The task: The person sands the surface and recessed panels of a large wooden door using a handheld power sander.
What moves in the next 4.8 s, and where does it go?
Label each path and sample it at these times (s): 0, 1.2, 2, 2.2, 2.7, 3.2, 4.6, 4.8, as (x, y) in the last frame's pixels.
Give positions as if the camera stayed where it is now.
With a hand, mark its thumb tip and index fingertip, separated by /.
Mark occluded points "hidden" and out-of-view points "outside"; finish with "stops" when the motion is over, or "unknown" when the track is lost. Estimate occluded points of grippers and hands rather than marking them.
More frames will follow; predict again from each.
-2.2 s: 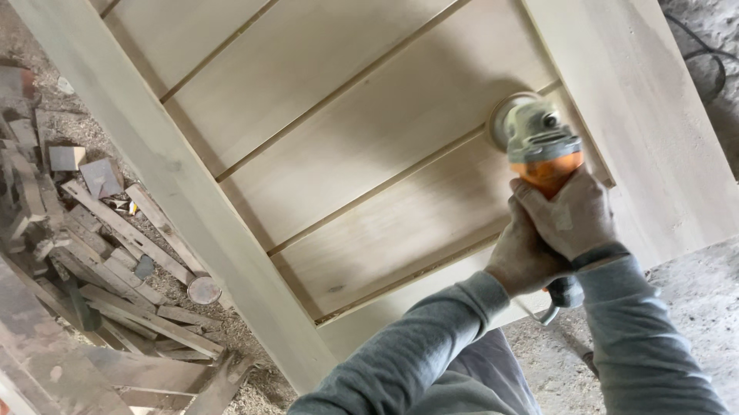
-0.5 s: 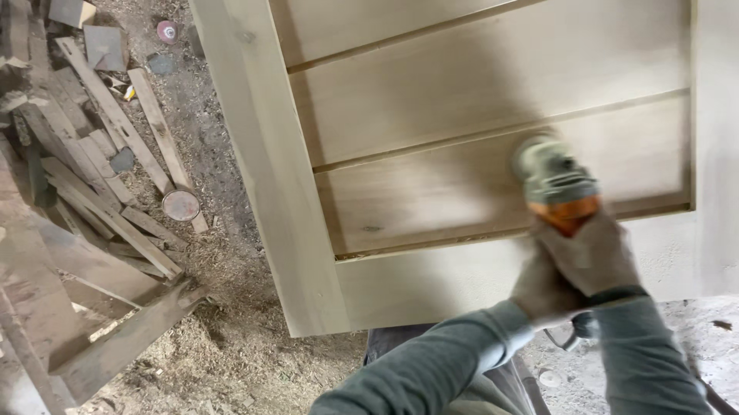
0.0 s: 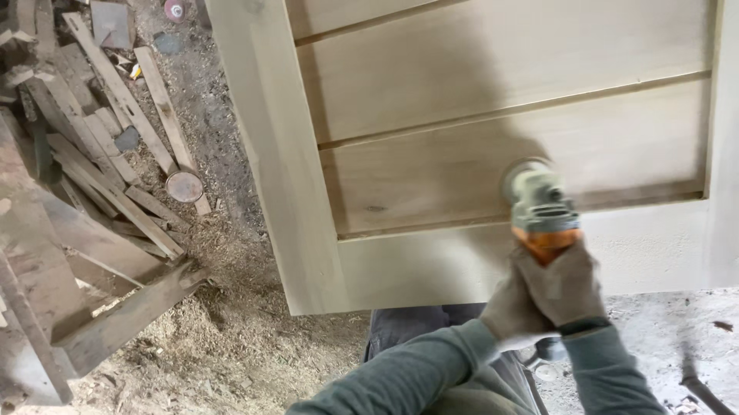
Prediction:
orange and black power sander: (548, 242) (615, 239) (395, 217) (432, 197) (659, 186) (616, 233) (683, 144) (578, 139)
left hand: (580, 329)/(558, 260) (687, 323)/(654, 271) (449, 267)/(441, 245) (434, 257)/(410, 225) (414, 176)/(377, 135) (409, 175)/(375, 134) (333, 284)/(299, 307) (325, 293)/(322, 310)
right hand: (518, 248)/(552, 236) (589, 250)/(622, 232) (391, 242)/(419, 222) (420, 225)/(454, 196) (626, 189)/(658, 191) (586, 231)/(613, 231) (662, 159)/(637, 139) (561, 165)/(554, 144)

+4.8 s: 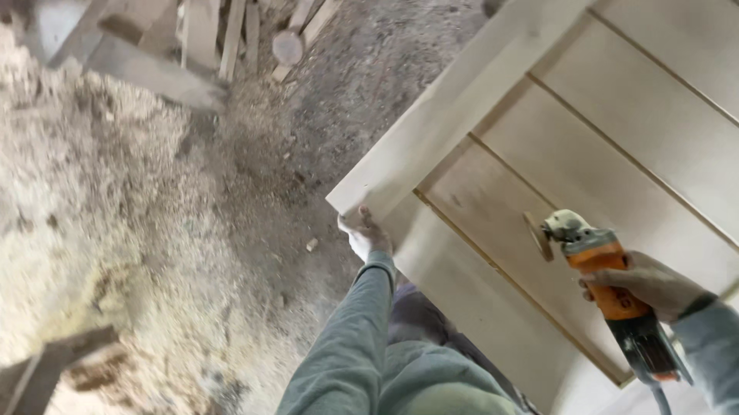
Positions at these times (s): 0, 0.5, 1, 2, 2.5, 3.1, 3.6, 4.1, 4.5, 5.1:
orange and black power sander: (607, 277) (499, 200) (487, 196) (571, 272) (514, 230) (531, 246) (644, 346) (681, 391) (650, 369) (537, 253)
left hand: (363, 205)/(338, 213) (363, 204)/(342, 210) (363, 204)/(342, 211) (362, 203)/(342, 210) (359, 204)/(339, 213) (359, 204)/(339, 212) (436, 212)/(431, 199) (462, 230)/(457, 225) (445, 222)/(440, 215) (379, 178)/(368, 169)
right hand: (590, 279)/(586, 270) (485, 207)/(489, 206) (473, 204)/(477, 201) (556, 285)/(558, 283) (502, 246)/(508, 241) (522, 259)/(526, 259) (634, 364)/(636, 364) (681, 412)/(677, 404) (641, 388)/(638, 376) (527, 267)/(535, 265)

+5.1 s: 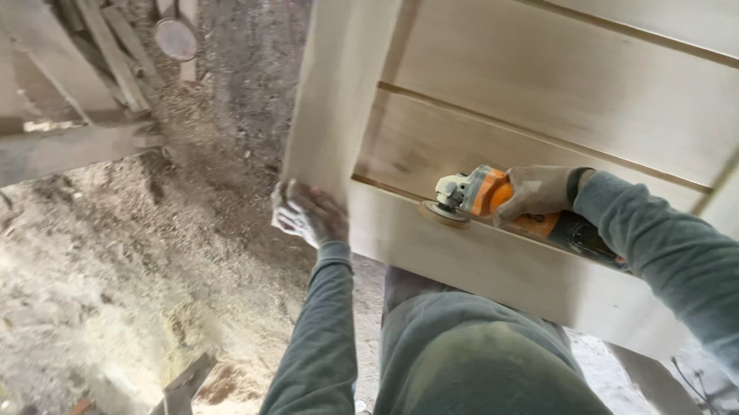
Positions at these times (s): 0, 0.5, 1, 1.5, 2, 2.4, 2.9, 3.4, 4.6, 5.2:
orange and black power sander: (505, 196) (425, 176) (510, 203) (684, 301) (631, 375) (615, 334) (534, 300) (447, 261) (473, 283) (577, 322)
left hand: (309, 186)/(294, 181) (308, 186)/(296, 181) (331, 185)/(315, 172) (461, 235)/(462, 217) (397, 236)/(397, 197) (296, 198)/(269, 162) (296, 198)/(278, 165) (297, 200)/(283, 164) (377, 231)/(381, 193) (378, 230)/(383, 192)
right hand: (497, 221)/(510, 207) (418, 199)/(429, 192) (511, 228)/(515, 211) (657, 326)/(659, 300) (614, 369)/(623, 362) (598, 319)/(621, 335) (514, 291)/(538, 296) (423, 261)/(459, 269) (448, 287)/(482, 287) (552, 312)/(577, 316)

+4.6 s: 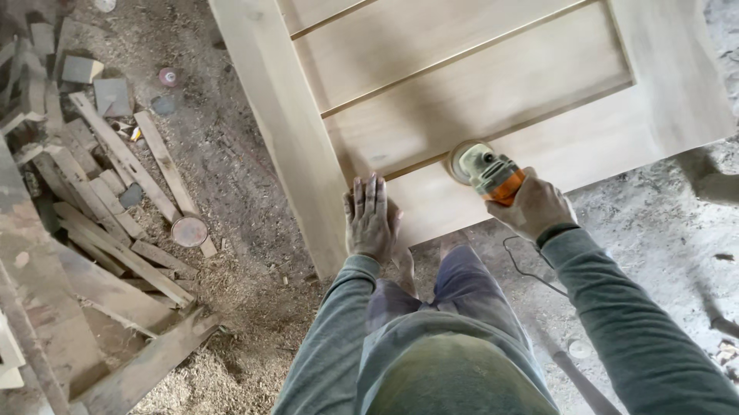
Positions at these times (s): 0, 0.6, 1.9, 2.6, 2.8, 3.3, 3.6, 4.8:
orange and black power sander: (507, 188) (627, 152) (516, 199) (392, 243) (432, 239) (511, 220) (548, 210) (627, 159)
left hand: (401, 211)/(379, 178) (400, 208)/(380, 176) (317, 217)/(283, 216) (307, 219)/(298, 206) (307, 218)/(297, 207) stops
right hand: (490, 207)/(518, 186) (598, 162)/(624, 150) (493, 209)/(524, 194) (387, 266)/(407, 238) (424, 259)/(441, 231) (492, 236)/(517, 213) (524, 224)/(551, 203) (595, 167)/(625, 160)

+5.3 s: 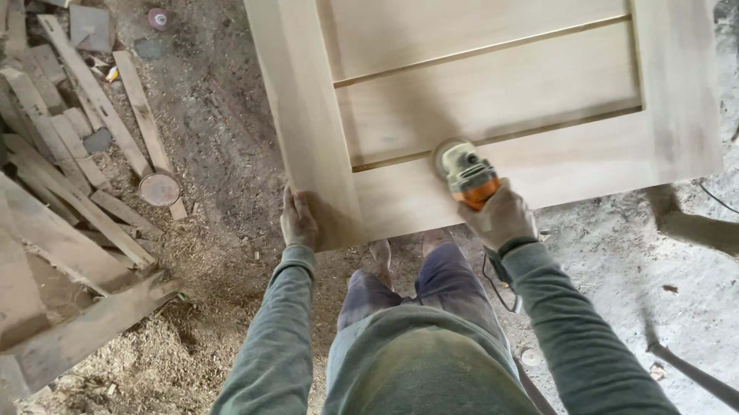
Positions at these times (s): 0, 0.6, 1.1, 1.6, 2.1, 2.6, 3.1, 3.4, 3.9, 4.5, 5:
orange and black power sander: (479, 194) (395, 244) (474, 241) (543, 234) (611, 221) (699, 211) (639, 193) (553, 219) (705, 210) (604, 212) (523, 237)
left hand: (296, 191)/(288, 180) (292, 189)/(290, 177) (318, 192)/(288, 172) (318, 190)/(289, 171) (320, 188)/(289, 169) (321, 187)/(290, 168) (321, 187)/(290, 169) (320, 186)/(289, 168) (321, 185)/(290, 167) (324, 186)/(291, 168) (321, 198)/(295, 172)
right hand: (463, 206)/(491, 192) (392, 269)/(411, 239) (460, 260)/(484, 235) (522, 248)/(550, 232) (583, 226)/(609, 215) (671, 206)/(702, 211) (609, 198)/(623, 190) (541, 231)/(570, 212) (669, 212)/(694, 219) (581, 220)/(611, 215) (498, 246)/(524, 234)

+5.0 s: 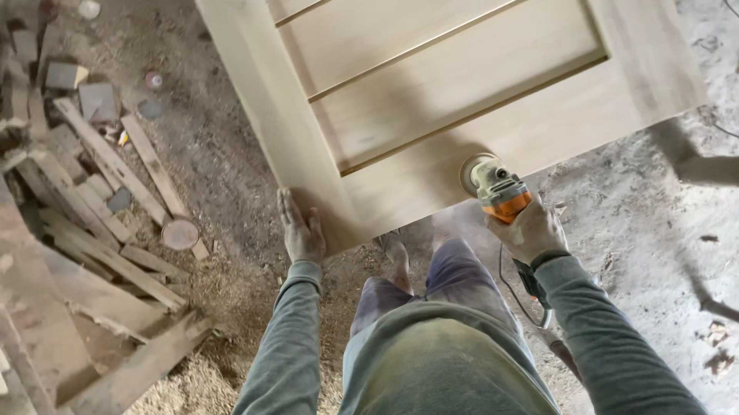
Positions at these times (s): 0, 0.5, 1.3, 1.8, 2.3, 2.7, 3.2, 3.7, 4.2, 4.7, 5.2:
orange and black power sander: (509, 207) (426, 237) (427, 234) (499, 219) (473, 211) (384, 214) (527, 179) (668, 145) (559, 189) (478, 176) (644, 109)
left hand: (311, 209)/(283, 190) (302, 271)/(275, 258) (312, 250)/(283, 227) (355, 222)/(326, 193) (330, 220)/(318, 193) (300, 228)/(292, 202) (402, 192)/(384, 157) (404, 189)/(385, 153) (394, 188)/(382, 153) (397, 184)/(378, 152) (500, 140)/(490, 98)
right hand: (487, 221)/(511, 205) (416, 255)/(438, 233) (426, 257)/(436, 222) (485, 239)/(506, 211) (451, 221)/(463, 203) (385, 239)/(402, 216) (508, 198)/(536, 177) (635, 145)/(661, 146) (540, 190)/(572, 184) (474, 201)/(494, 172) (625, 128)/(655, 115)

